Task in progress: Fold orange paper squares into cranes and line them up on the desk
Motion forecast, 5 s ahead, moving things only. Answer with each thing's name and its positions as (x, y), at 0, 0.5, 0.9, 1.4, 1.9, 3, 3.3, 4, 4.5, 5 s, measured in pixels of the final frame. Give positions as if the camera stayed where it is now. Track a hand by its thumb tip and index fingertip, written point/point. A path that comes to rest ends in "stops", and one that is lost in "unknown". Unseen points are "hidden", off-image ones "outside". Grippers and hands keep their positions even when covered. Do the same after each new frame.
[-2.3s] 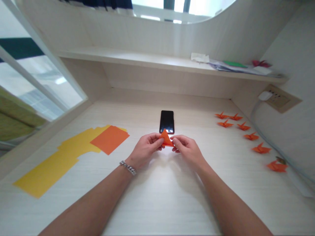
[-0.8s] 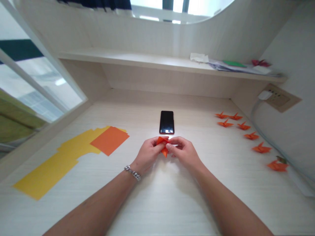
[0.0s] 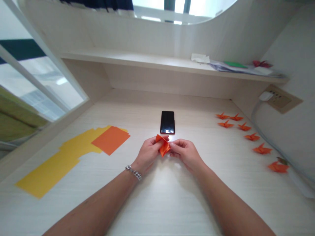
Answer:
folded orange paper: (163, 146) (165, 149) (166, 151) (166, 151) (166, 151) (168, 151) (168, 154) (170, 158) stops
left hand: (168, 141)/(170, 137) (171, 145)/(171, 140) (171, 145)/(172, 140) (169, 147)/(173, 141) (168, 147)/(173, 141) (173, 149)/(174, 144) (173, 149)/(173, 147) (169, 151)/(173, 150) (168, 141)/(170, 145) (171, 150)/(170, 151)
right hand: (170, 145)/(169, 146) (169, 146)/(167, 143) (169, 149)/(167, 144) (169, 148)/(168, 145) (169, 149)/(167, 145) (172, 149)/(170, 149) (172, 151)/(171, 153) (171, 155)/(170, 156) (172, 155)/(173, 157) (170, 156)/(172, 159)

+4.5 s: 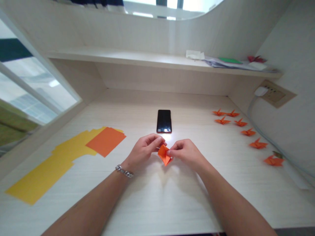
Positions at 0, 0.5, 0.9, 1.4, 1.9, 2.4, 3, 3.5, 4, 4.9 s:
folded orange paper: (164, 155) (165, 157) (163, 157) (165, 156) (164, 149) (169, 145) (170, 146) (169, 148) stops
left hand: (164, 140)/(166, 144) (167, 149)/(166, 150) (163, 139)/(164, 146) (166, 145)/(167, 146) (167, 144)/(166, 142) (165, 142)/(168, 141) (164, 143)/(168, 141) (166, 147)/(169, 141) stops
right hand: (169, 154)/(170, 156) (167, 155)/(169, 158) (167, 157)/(170, 159) (166, 152)/(164, 154) (167, 146)/(167, 141) (167, 143)/(166, 140) (168, 143)/(168, 140) (167, 144)/(166, 141) (169, 146)/(167, 141) (171, 144)/(165, 140)

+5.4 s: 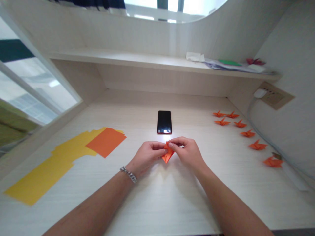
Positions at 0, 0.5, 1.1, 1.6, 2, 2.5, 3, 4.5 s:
folded orange paper: (168, 152) (167, 153) (168, 158) (168, 157) (168, 155) (167, 149) stops
left hand: (170, 151)/(172, 148) (170, 151)/(170, 153) (172, 156)/(171, 159) (172, 158)/(170, 160) (171, 151)/(171, 151) (168, 147)/(169, 142) (168, 146)/(167, 141) (167, 146)/(165, 137)
right hand: (170, 145)/(167, 143) (170, 145)/(167, 146) (168, 150)/(167, 149) (174, 137)/(170, 144) (171, 143)/(170, 144) (168, 144)/(168, 143) (165, 151)/(167, 141) (169, 148)/(173, 145)

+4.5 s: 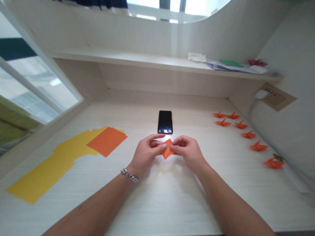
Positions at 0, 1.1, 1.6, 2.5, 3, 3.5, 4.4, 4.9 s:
folded orange paper: (168, 149) (171, 148) (169, 142) (167, 141) (166, 141) (168, 141) (162, 151) (163, 151)
left hand: (168, 146)/(166, 137) (172, 150)/(172, 148) (166, 144)/(166, 139) (169, 146)/(169, 139) (167, 143)/(167, 136) (166, 144)/(168, 135) (169, 150)/(168, 145) (167, 148)/(169, 141)
right hand: (170, 148)/(174, 145) (171, 144)/(170, 144) (173, 144)/(171, 143) (171, 142)/(167, 143) (170, 143)/(166, 144) (173, 140)/(168, 142) (169, 145)/(168, 143) (169, 146)/(169, 148)

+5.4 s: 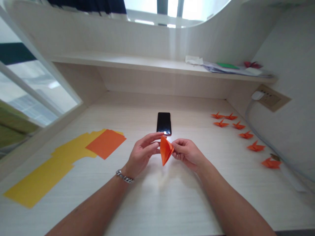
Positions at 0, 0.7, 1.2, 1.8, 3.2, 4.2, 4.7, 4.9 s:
left hand: (159, 144)/(164, 135) (167, 148)/(168, 144) (167, 148)/(168, 143) (169, 148)/(170, 144) (170, 152)/(173, 146) (166, 146)/(167, 142) stops
right hand: (172, 145)/(171, 148) (167, 143)/(170, 147) (167, 147)/(164, 146) (167, 147)/(166, 147) (168, 147)/(169, 148) (164, 149)/(167, 145) (162, 150)/(168, 146) (162, 153)/(168, 146)

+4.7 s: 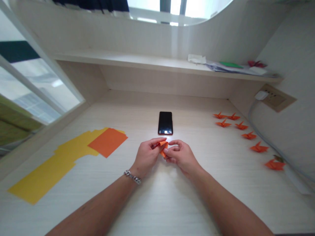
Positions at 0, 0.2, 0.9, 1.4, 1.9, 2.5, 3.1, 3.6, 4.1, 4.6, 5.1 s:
folded orange paper: (164, 148) (164, 147) (163, 147) (165, 150) (167, 155) (165, 148) (170, 145) (171, 151) (171, 149) (168, 150) (168, 154)
left hand: (167, 144)/(168, 140) (168, 143)/(168, 139) (166, 143)/(167, 140) (168, 147)/(172, 146) (171, 151)/(170, 160) (168, 146)/(171, 150) (166, 142)/(171, 142) (171, 147)/(175, 145) (170, 147)/(173, 146) (169, 146)/(171, 146) (170, 149)/(169, 152)
right hand: (164, 150)/(170, 145) (163, 152)/(170, 145) (163, 155)/(169, 145) (168, 147)/(170, 148) stops

